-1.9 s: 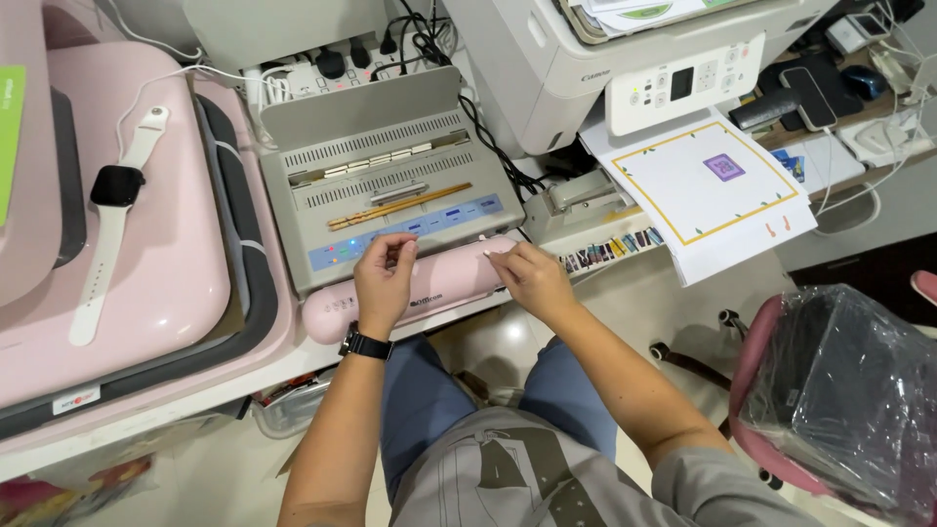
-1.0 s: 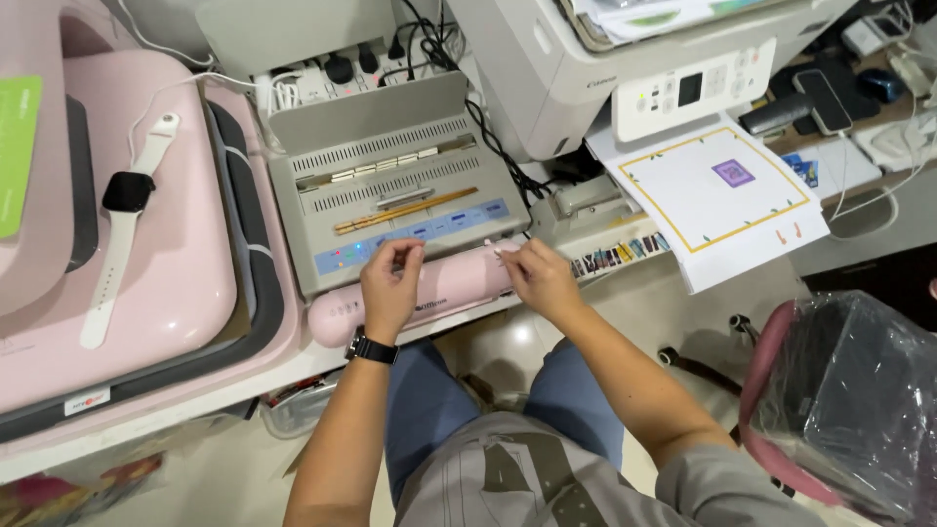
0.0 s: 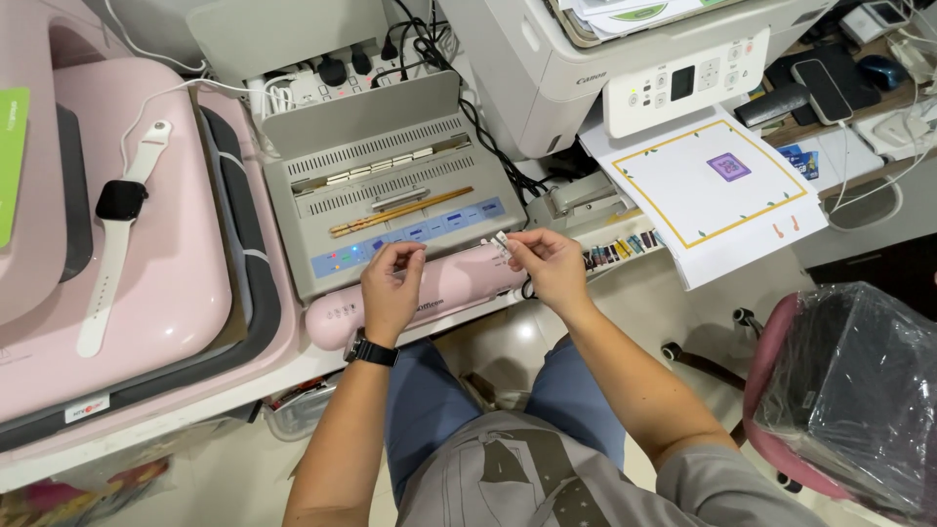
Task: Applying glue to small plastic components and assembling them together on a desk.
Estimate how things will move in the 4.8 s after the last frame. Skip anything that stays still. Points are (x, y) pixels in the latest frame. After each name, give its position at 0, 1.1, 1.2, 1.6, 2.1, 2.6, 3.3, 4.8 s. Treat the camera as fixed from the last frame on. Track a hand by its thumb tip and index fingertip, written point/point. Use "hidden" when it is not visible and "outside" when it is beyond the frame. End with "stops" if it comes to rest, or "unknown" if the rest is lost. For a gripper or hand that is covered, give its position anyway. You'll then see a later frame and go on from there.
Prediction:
small white miniature book pieces: (501, 242) (486, 250) hidden hidden hidden hidden (492, 273) (511, 282)
left hand: (419, 253)/(423, 247) (423, 253)/(427, 249) (424, 254)/(428, 250) (425, 256)/(430, 252) (429, 257)/(433, 253) (431, 258)/(437, 254) (482, 268)/(484, 253) (516, 294)/(514, 274)
right hand: (510, 245)/(510, 236) (502, 260)/(490, 253) (502, 263)/(490, 257) (498, 264)/(487, 260) (501, 260)/(497, 264) (501, 261)/(496, 262) (501, 266)/(494, 261) (520, 292)/(523, 259)

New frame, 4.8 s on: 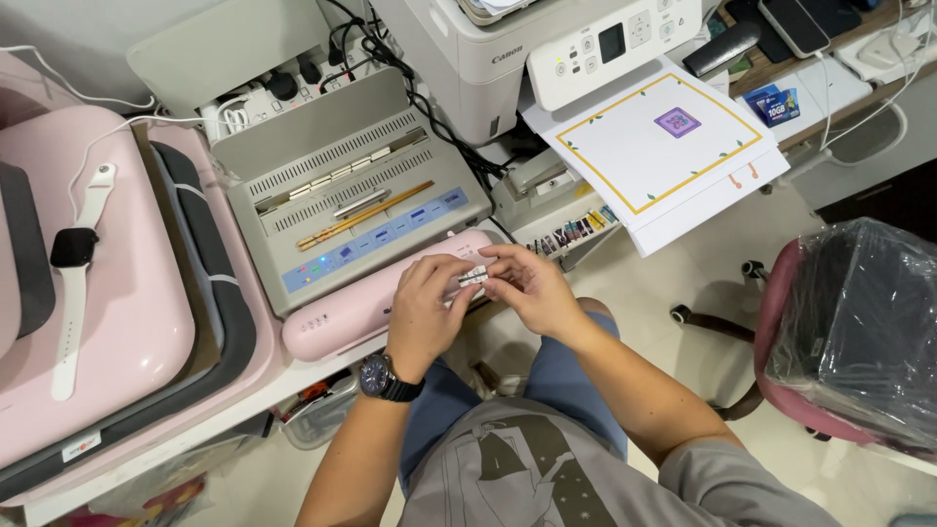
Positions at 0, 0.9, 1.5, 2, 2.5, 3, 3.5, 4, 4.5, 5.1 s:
small white miniature book pieces: (473, 275) (559, 259) (553, 242) hidden hidden hidden hidden hidden hidden hidden
left hand: (478, 287)/(472, 267) (464, 276)/(459, 240) (415, 261)/(401, 247) (418, 264)/(404, 252) (418, 266)/(409, 258) (417, 266)/(411, 260) (389, 244)/(391, 237) (350, 173)/(364, 166) (356, 162)/(386, 150) (371, 165)/(371, 150)
right hand: (485, 284)/(483, 250) (565, 268)/(568, 254) (550, 253)/(561, 242) (564, 286)/(562, 275) (521, 308)/(516, 301) (516, 321)/(509, 316) (519, 322)/(512, 317) (548, 333)/(541, 327) (589, 335)/(581, 328) (569, 333)/(561, 326)

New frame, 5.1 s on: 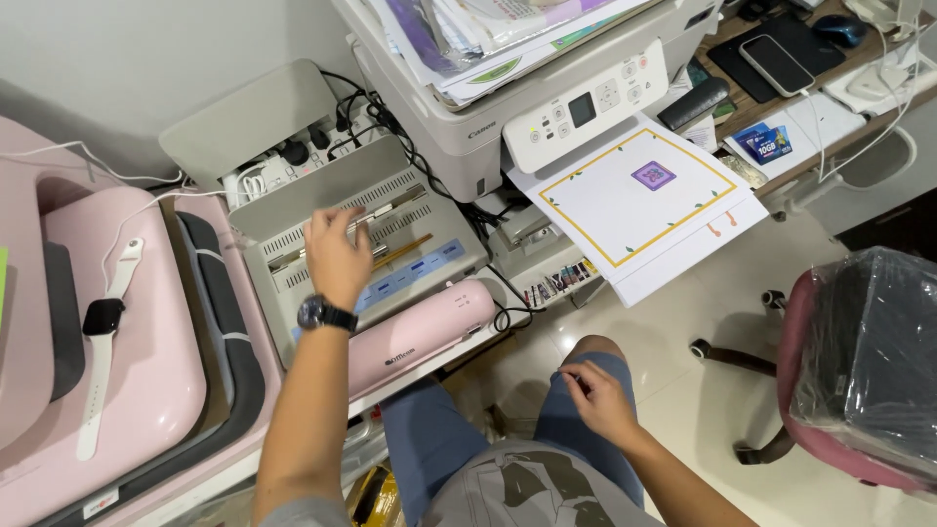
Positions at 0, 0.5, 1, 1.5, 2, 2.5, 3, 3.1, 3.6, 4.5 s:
left hand: (365, 225)/(366, 211) (377, 306)/(373, 289) (378, 305)/(374, 292) stops
right hand: (566, 378)/(559, 371) (520, 388)/(513, 382) (515, 392)/(509, 387) (515, 398)/(511, 393) (521, 402)/(514, 396) (512, 399)/(506, 394) stops

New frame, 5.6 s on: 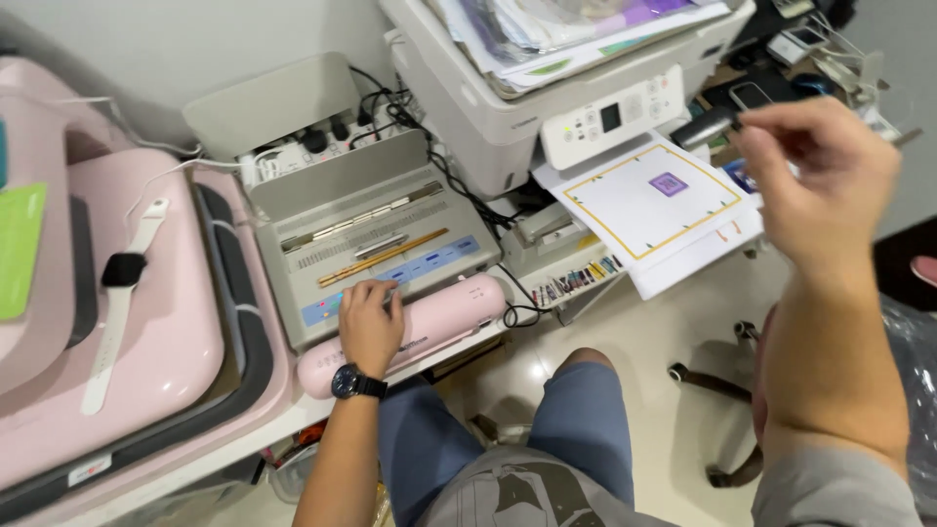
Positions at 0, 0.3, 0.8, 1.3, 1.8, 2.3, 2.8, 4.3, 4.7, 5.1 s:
right hand: (752, 125)/(749, 118) (709, 242)/(708, 234) (757, 309)/(739, 281) (887, 328)/(863, 330) (903, 352)/(865, 341) (929, 343)/(904, 333) (932, 344)/(913, 339) (907, 334)/(888, 334) (734, 366)/(744, 373) (614, 416)/(613, 417)

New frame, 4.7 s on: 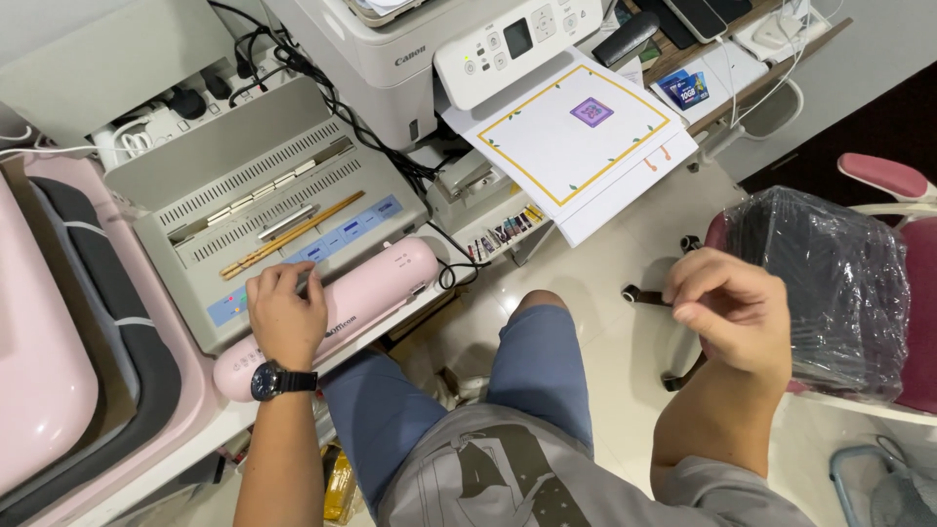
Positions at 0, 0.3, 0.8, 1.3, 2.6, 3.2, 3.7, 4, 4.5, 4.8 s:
left hand: (311, 277)/(312, 267) (302, 290)/(312, 282) (185, 501)/(192, 489) (327, 521)/(328, 517) (274, 488)/(280, 476) (241, 471)/(245, 458) (265, 406)/(276, 394) (270, 376)/(280, 365) (280, 344)/(292, 333) (307, 365)/(316, 354)
right hand: (673, 308)/(684, 312) (554, 380)/(554, 379) (443, 384)/(440, 379) (440, 342)/(437, 334) (492, 316)/(486, 307) (467, 317)/(462, 306) (436, 315)/(429, 303) (460, 305)/(453, 294) (472, 303)/(469, 294) (480, 305)/(471, 295)

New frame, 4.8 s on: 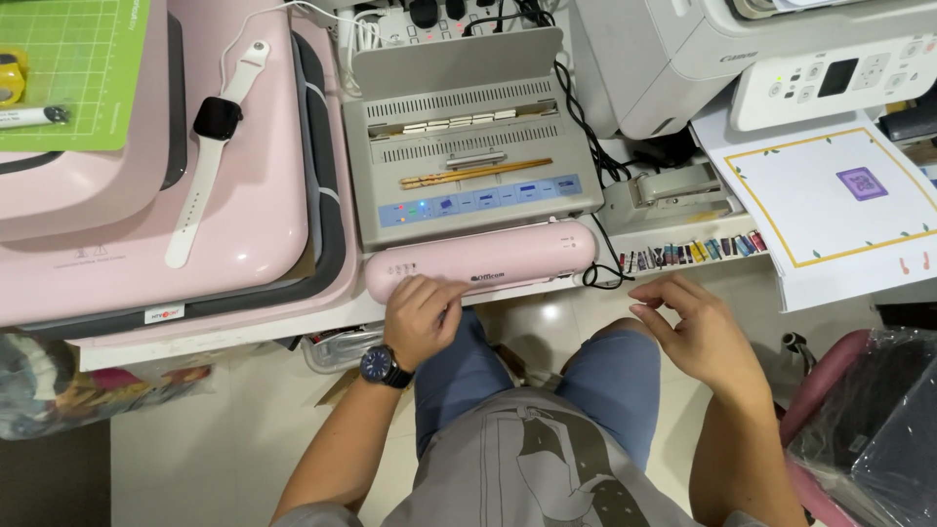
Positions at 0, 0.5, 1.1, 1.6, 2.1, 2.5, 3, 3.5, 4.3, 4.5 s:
B-7000 glue tube: hidden hidden hidden hidden hidden hidden (312, 361) (477, 344) (541, 340) (551, 346)
left hand: (457, 293)/(469, 288) (386, 356)/(395, 349) (320, 348)/(323, 342) (318, 347)/(318, 337) (336, 339)/(331, 337) (333, 345)/(328, 345) (314, 363)/(307, 364) (482, 373)/(473, 373) (541, 361)/(541, 373) (554, 364)/(548, 385)
right hand: (638, 312)/(633, 299) (630, 314)/(626, 303) (613, 329)/(611, 318) (575, 324)/(574, 311) (529, 333)/(524, 328) (534, 336)/(529, 332) (501, 345)/(498, 341) (481, 345)/(478, 349) (559, 325)/(520, 308) (570, 330)/(528, 318)

